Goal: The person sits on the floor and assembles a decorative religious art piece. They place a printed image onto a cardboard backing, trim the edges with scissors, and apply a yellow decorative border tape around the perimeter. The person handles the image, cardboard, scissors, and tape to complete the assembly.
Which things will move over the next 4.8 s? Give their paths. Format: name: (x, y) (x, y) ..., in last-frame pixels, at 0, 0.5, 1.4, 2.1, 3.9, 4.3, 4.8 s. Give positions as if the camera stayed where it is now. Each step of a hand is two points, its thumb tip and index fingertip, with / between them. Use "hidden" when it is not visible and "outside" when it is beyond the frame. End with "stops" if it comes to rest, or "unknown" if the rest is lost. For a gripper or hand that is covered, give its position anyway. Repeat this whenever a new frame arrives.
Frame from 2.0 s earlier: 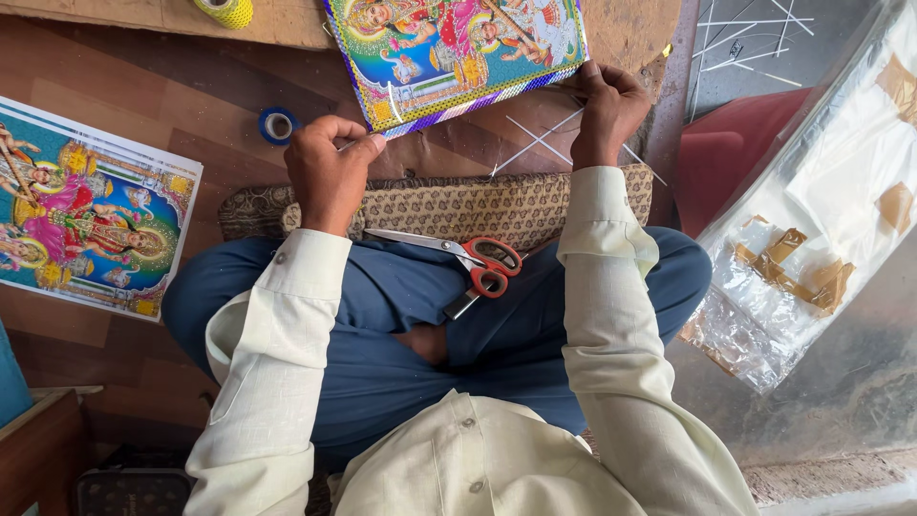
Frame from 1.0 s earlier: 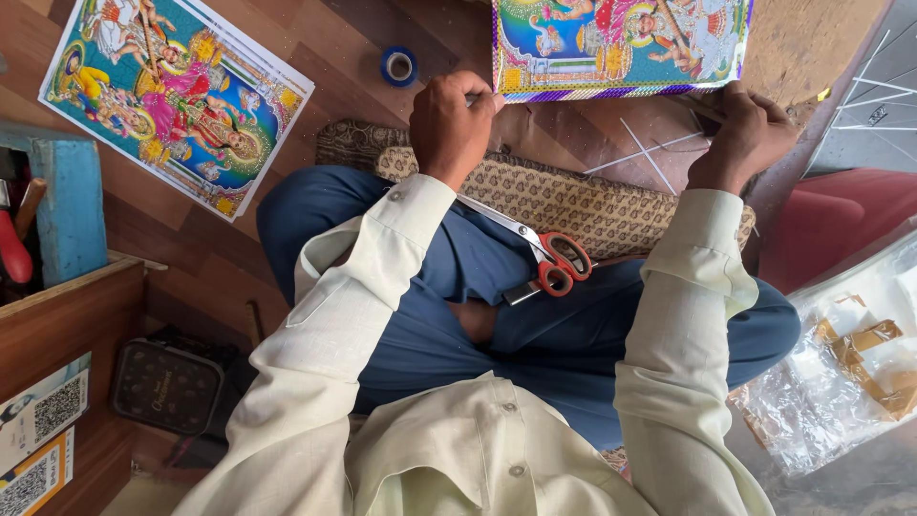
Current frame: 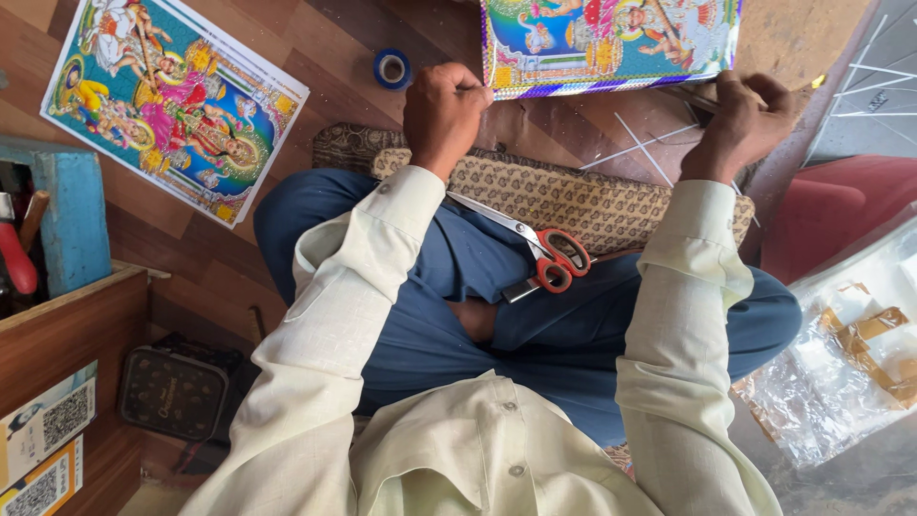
deity picture board with decorative taped border: (609, 22) (598, 20) (659, 8) (659, 8) outside outside (757, 29)
orange-handled scissors: (534, 241) (534, 241) (534, 241) (553, 255) (526, 198) stops
left hand: (489, 92)/(480, 95) (475, 88)/(470, 94) (537, 70)/(528, 87) (525, 53)/(524, 58) unknown
right hand: (731, 76)/(753, 75) (733, 59)/(734, 62) (571, 104)/(588, 98) (537, 266)/(542, 236) (519, 58)/(543, 38) (544, 73)/(550, 70) (738, 157)/(737, 156)

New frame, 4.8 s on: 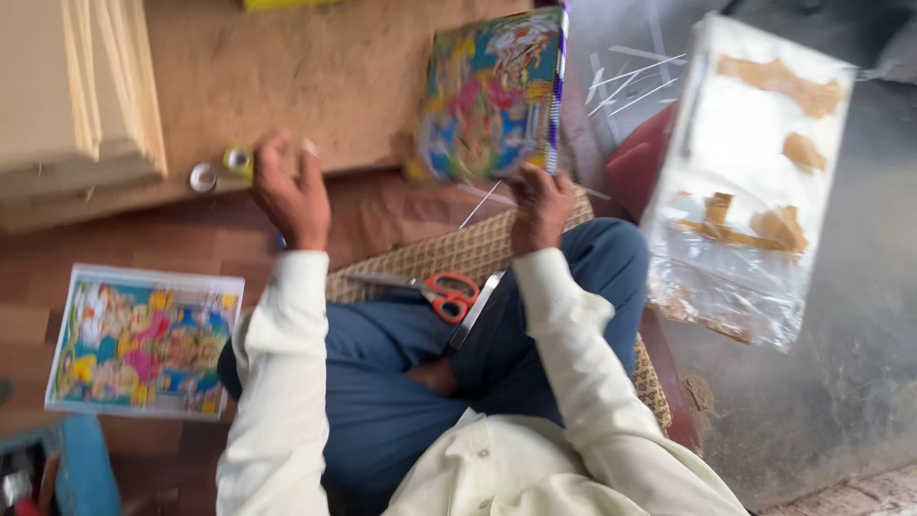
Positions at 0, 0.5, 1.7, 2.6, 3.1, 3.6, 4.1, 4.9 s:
deity picture board with decorative taped border: (491, 100) (593, 208) (690, 241) (613, 247) (628, 264) (616, 266) (589, 260) (533, 267)
left hand: (310, 145)/(287, 135) (528, 171)/(501, 152) (561, 170)/(547, 195) (495, 175)/(505, 204) (530, 220)/(568, 226) (514, 220)/(542, 231) (481, 189)/(483, 221) (438, 246)/(478, 220)
right hand: (537, 167)/(539, 167) (746, 217)/(750, 212) (592, 233)/(593, 212) (781, 240)/(801, 217) (797, 228)/(810, 205) (776, 213)/(780, 196) (749, 216)/(715, 209) (634, 197)/(633, 180)

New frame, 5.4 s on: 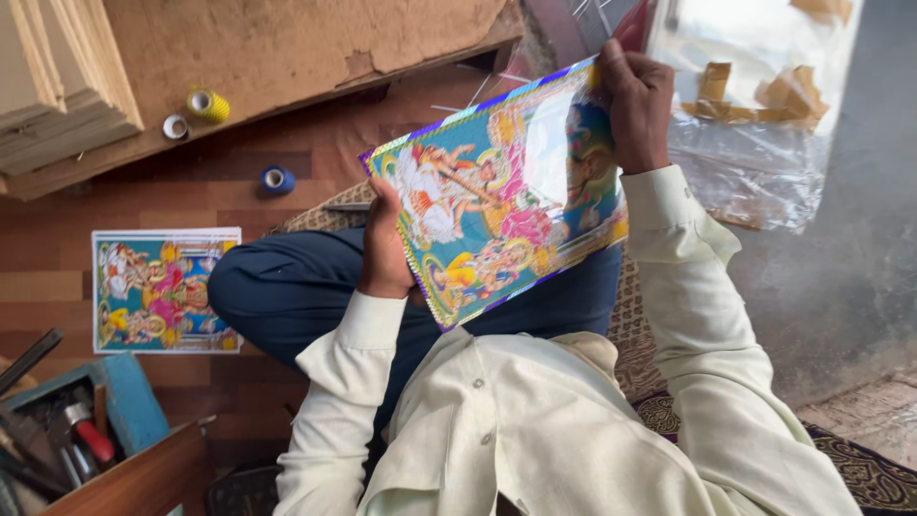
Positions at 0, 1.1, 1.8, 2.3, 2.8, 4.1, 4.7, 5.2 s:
deity picture board with decorative taped border: (499, 193) (421, 148) (416, 183) (410, 190) (423, 184) outside outside outside
left hand: (372, 182)/(429, 149) (275, 165)/(322, 130) (258, 183)/(314, 150) (266, 188)/(322, 157) (274, 169)/(324, 152) outside unknown
right hand: (602, 51)/(599, 72) (545, 94)/(548, 64) (538, 112)/(508, 121) (514, 135)/(509, 131) (540, 126)/(526, 132) outside outside (360, 2)/outside

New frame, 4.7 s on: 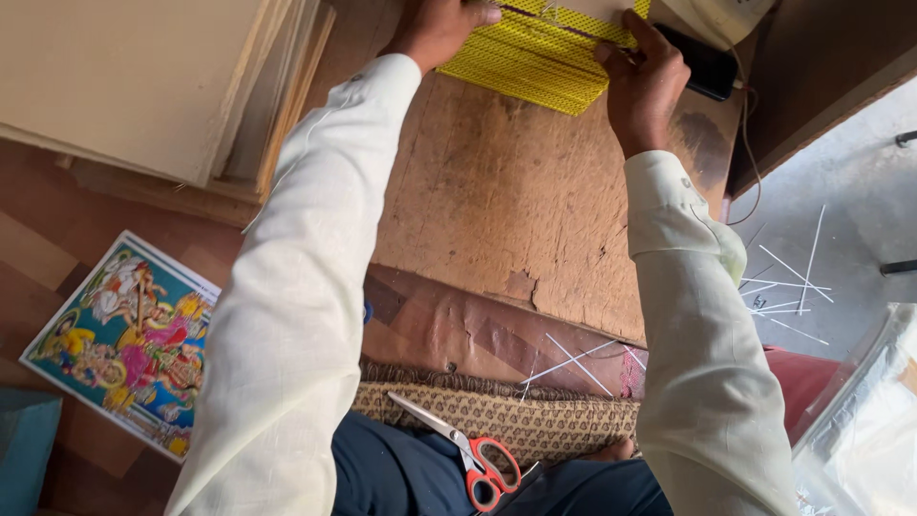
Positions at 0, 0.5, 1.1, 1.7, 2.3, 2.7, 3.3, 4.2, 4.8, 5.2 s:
deity picture board with decorative taped border: (570, 9) outside stops
orange-handled scissors: (461, 441) (461, 441) (471, 421) (528, 409) (606, 404) (556, 416) (641, 369) (462, 375) (495, 387) (492, 390)
metal utility knife: (521, 476) (521, 476) (528, 467) (535, 459) (568, 446) (456, 340) (446, 334) (484, 346) (471, 338) (479, 336)
right hand: (597, 48)/(629, 7) (564, 216)/(587, 179) (491, 483)/(502, 418) (565, 413)/(570, 401) (668, 438)/(662, 423) (606, 403)/(603, 400) (683, 374)/(684, 364) (518, 387)/(536, 378) (490, 424)/(496, 418) (484, 423)/(487, 413)

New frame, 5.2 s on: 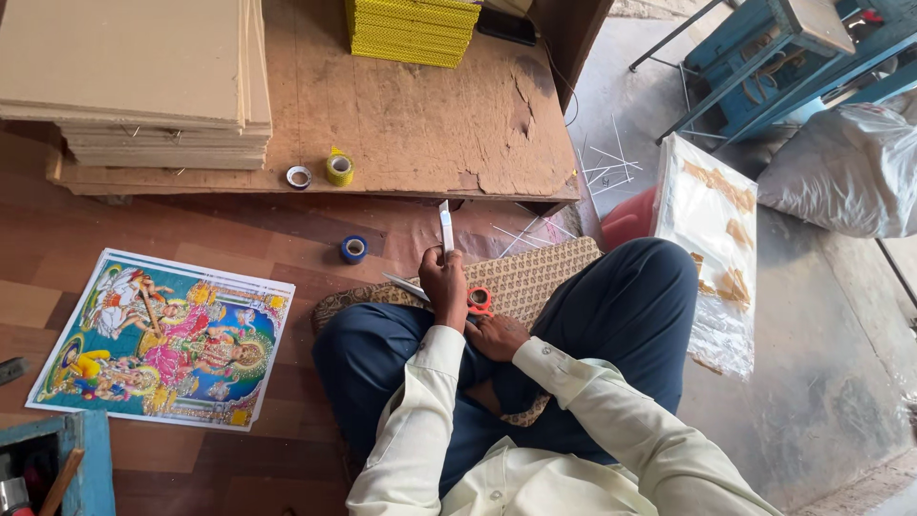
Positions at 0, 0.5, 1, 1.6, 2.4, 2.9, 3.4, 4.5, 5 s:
orange-handled scissors: (463, 302) (450, 307) (432, 322) (424, 312) (447, 308) stops
metal utility knife: (447, 232) (449, 236) (448, 241) (428, 253) (436, 246) (428, 248) (426, 247) (425, 257) (425, 257)
plain cardboard backing board: (122, 46) (122, 46) (122, 46) (122, 46) (122, 46) (122, 46) (122, 46) (122, 89) (109, 69)
left hand: (453, 253)/(452, 254) (451, 257)/(450, 261) (436, 245)/(435, 244) (421, 255)/(419, 253) (438, 257)/(428, 240) (428, 263)/(417, 251) (434, 257)/(422, 250) (175, 89)/(99, 98) (143, 115)/(140, 120)
right hand: (467, 330)/(466, 326) (464, 325)/(471, 307) (452, 331)/(455, 314) (430, 328)/(428, 315) (806, 462)/(797, 454) (806, 444)/(789, 429) (880, 360)/(854, 358) (484, 272)/(486, 259) (484, 274)/(485, 260)

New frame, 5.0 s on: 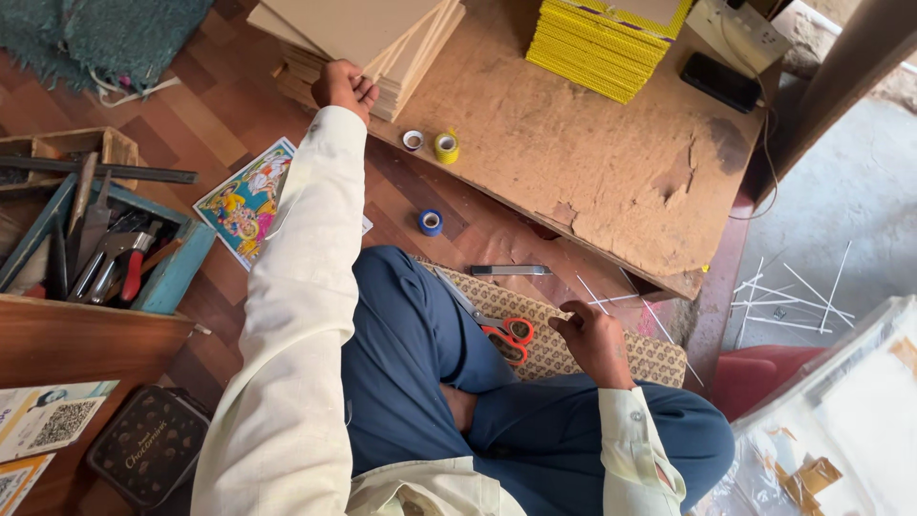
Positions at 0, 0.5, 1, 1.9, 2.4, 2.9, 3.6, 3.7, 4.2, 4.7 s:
plain cardboard backing board: (351, 20) outside (511, 23) (564, 185) (553, 189) stops
loose printed deity sheet: (261, 208) (261, 208) (261, 208) (261, 208) (261, 208) (261, 208) (261, 208) (261, 208) (281, 216) (284, 210)
left hand: (352, 58)/(350, 61) (354, 10)/(357, 16) (469, 132)/(466, 110) (556, 252)/(560, 247) (563, 310)/(554, 289) (528, 353)/(526, 302) (292, 293)/(279, 255) (293, 290)/(286, 261) (288, 275)/(289, 270) (284, 240)/(290, 231)
right hand: (552, 321)/(564, 309) (543, 323)/(553, 314) (665, 278)/(659, 261) (667, 291)/(642, 282) (630, 285)/(621, 283) (597, 300)/(597, 294) (513, 349)/(513, 324) (514, 350)/(516, 323) (514, 353)/(514, 318) (502, 341)/(521, 332)

